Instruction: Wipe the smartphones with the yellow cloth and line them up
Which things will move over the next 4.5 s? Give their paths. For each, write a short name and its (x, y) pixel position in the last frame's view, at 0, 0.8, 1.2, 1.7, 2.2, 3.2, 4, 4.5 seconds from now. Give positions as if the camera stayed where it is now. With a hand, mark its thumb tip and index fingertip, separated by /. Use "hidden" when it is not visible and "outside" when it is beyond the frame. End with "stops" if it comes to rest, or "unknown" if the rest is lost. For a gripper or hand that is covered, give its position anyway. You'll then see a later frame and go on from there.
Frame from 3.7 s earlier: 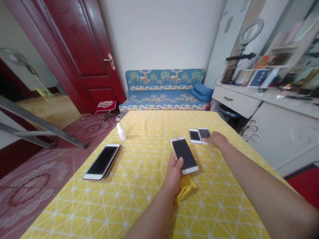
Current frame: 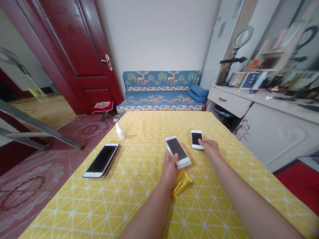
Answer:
medium white smartphone: (177, 150) (178, 154) (180, 149) (181, 150) hidden hidden (125, 163) (125, 163)
small white smartphone: (197, 139) (181, 150) (181, 148) (180, 152) (141, 152) (128, 157) (123, 155) (122, 155)
left hand: (178, 153)/(174, 146) (181, 154)/(180, 148) (184, 157)/(178, 144) (181, 158)/(176, 144) (142, 153)/(141, 148) (132, 158)/(127, 147) (130, 158)/(120, 146) (127, 159)/(124, 154)
right hand: (197, 138)/(200, 143) (184, 150)/(184, 149) (184, 151)/(181, 145) (180, 154)/(180, 145) (181, 152)/(181, 144) (179, 154)/(180, 146) (179, 154)/(178, 149) (179, 154)/(178, 149)

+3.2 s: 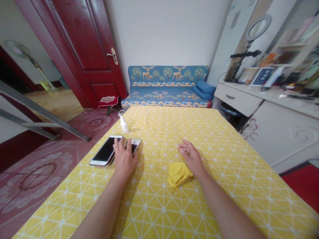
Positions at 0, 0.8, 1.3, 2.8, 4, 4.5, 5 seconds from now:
small white smartphone: (131, 149) (127, 147) (126, 147) (144, 150) (151, 147) (176, 156) (167, 148)
yellow cloth: (179, 174) (179, 174) (179, 174) (173, 159) (181, 151) (181, 142) (162, 161)
left hand: (135, 151)/(131, 139) (133, 151)/(124, 138) (131, 151)/(128, 147) (144, 159)/(136, 147) (151, 152)/(149, 149) (173, 156)/(171, 147) (161, 153)/(164, 145)
right hand: (181, 149)/(182, 141) (181, 149)/(181, 144) (181, 149)/(180, 145) (176, 158)/(175, 159) (183, 150)/(182, 151) (185, 150)/(181, 142) (171, 166)/(160, 156)

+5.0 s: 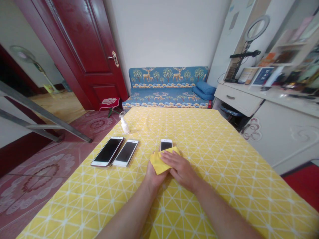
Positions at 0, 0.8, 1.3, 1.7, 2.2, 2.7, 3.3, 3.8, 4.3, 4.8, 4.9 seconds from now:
small white smartphone: (166, 149) (171, 147) (176, 160) (169, 148) (178, 159) (163, 143) (165, 148) (166, 153) (159, 150) (169, 166) (172, 168)
yellow cloth: (162, 161) (165, 159) (175, 148) (165, 158) (182, 143) (164, 159) (161, 157) (164, 155) (160, 162) (171, 156) (173, 150)
left hand: (161, 153)/(165, 146) (156, 149)/(170, 149) (169, 155)/(174, 150) (165, 155)/(168, 147) (175, 160)/(177, 150) (167, 156)/(168, 150) (172, 157)/(174, 149) (166, 154)/(167, 146) (160, 153)/(165, 145) (171, 157)/(172, 157) (172, 158)/(175, 159)
right hand: (171, 167)/(160, 157) (170, 166)/(160, 153) (182, 153)/(177, 142) (171, 163)/(161, 153) (186, 148)/(181, 141) (171, 163)/(162, 151) (167, 164)/(162, 149) (174, 160)/(167, 147) (174, 163)/(164, 156) (181, 159)/(173, 147) (181, 155)/(177, 144)

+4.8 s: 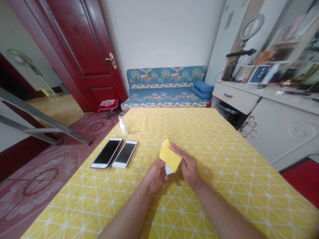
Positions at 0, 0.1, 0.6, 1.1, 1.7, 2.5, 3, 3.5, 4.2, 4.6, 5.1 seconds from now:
medium white smartphone: (125, 153) (125, 153) (125, 153) (125, 153) (125, 153) (125, 153) (127, 151) (146, 151) (161, 153) (170, 163) (170, 165)
small white smartphone: (168, 166) (170, 168) (144, 151) (173, 155) (198, 137) (195, 139) stops
yellow cloth: (170, 156) (172, 150) (169, 171) (162, 160) (162, 160) (167, 171) (167, 172) (168, 167) (157, 160) (172, 146) (155, 164)
left hand: (170, 157)/(171, 157) (171, 158)/(174, 159) (154, 152)/(153, 146) (176, 161)/(181, 162) (178, 160)/(181, 156) (141, 146)/(143, 144) (132, 155)/(127, 145) (153, 151)/(148, 144) (161, 155)/(164, 147) (167, 155)/(173, 156) unknown
right hand: (179, 158)/(172, 147) (180, 155)/(175, 144) (173, 157)/(168, 169) (179, 150)/(176, 154) (200, 135)/(200, 134) (167, 174)/(165, 163) (167, 172)/(166, 158) (171, 163)/(174, 165) (164, 174)/(156, 172) (176, 156)/(170, 146) (163, 176)/(152, 171)

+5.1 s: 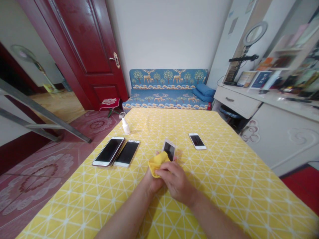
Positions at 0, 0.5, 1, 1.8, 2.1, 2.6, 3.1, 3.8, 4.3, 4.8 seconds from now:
medium white smartphone: (172, 166) (172, 168) (174, 169) (162, 155) (168, 161) (174, 165) (164, 156) (175, 170) (165, 160) (168, 161)
yellow cloth: (158, 164) (175, 150) (181, 148) (159, 166) (169, 158) (190, 156) (165, 158) (184, 163) (172, 154) (164, 161)
right hand: (165, 176)/(155, 171) (180, 158)/(173, 149) (186, 155)/(181, 144) (164, 171)/(156, 167) (175, 160)/(168, 156) (196, 149)/(194, 147) (168, 172)/(161, 169) (186, 153)/(181, 145) (175, 161)/(168, 154) (165, 167)/(156, 161)

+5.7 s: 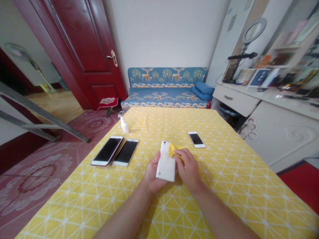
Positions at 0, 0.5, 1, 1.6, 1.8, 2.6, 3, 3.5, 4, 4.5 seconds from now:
medium white smartphone: (166, 161) hidden hidden (159, 157) (154, 151) (175, 146) (217, 141) (206, 139) stops
yellow cloth: (172, 151) (156, 168) (163, 149) (156, 150) (149, 166) (164, 183) stops
right hand: (179, 155)/(175, 152) (154, 189)/(150, 176) (155, 178)/(162, 148) (152, 185)/(153, 156) (153, 186)/(147, 172) (182, 150)/(181, 145) (222, 145)/(224, 143) (213, 143)/(213, 140) (184, 151)/(183, 142) unknown

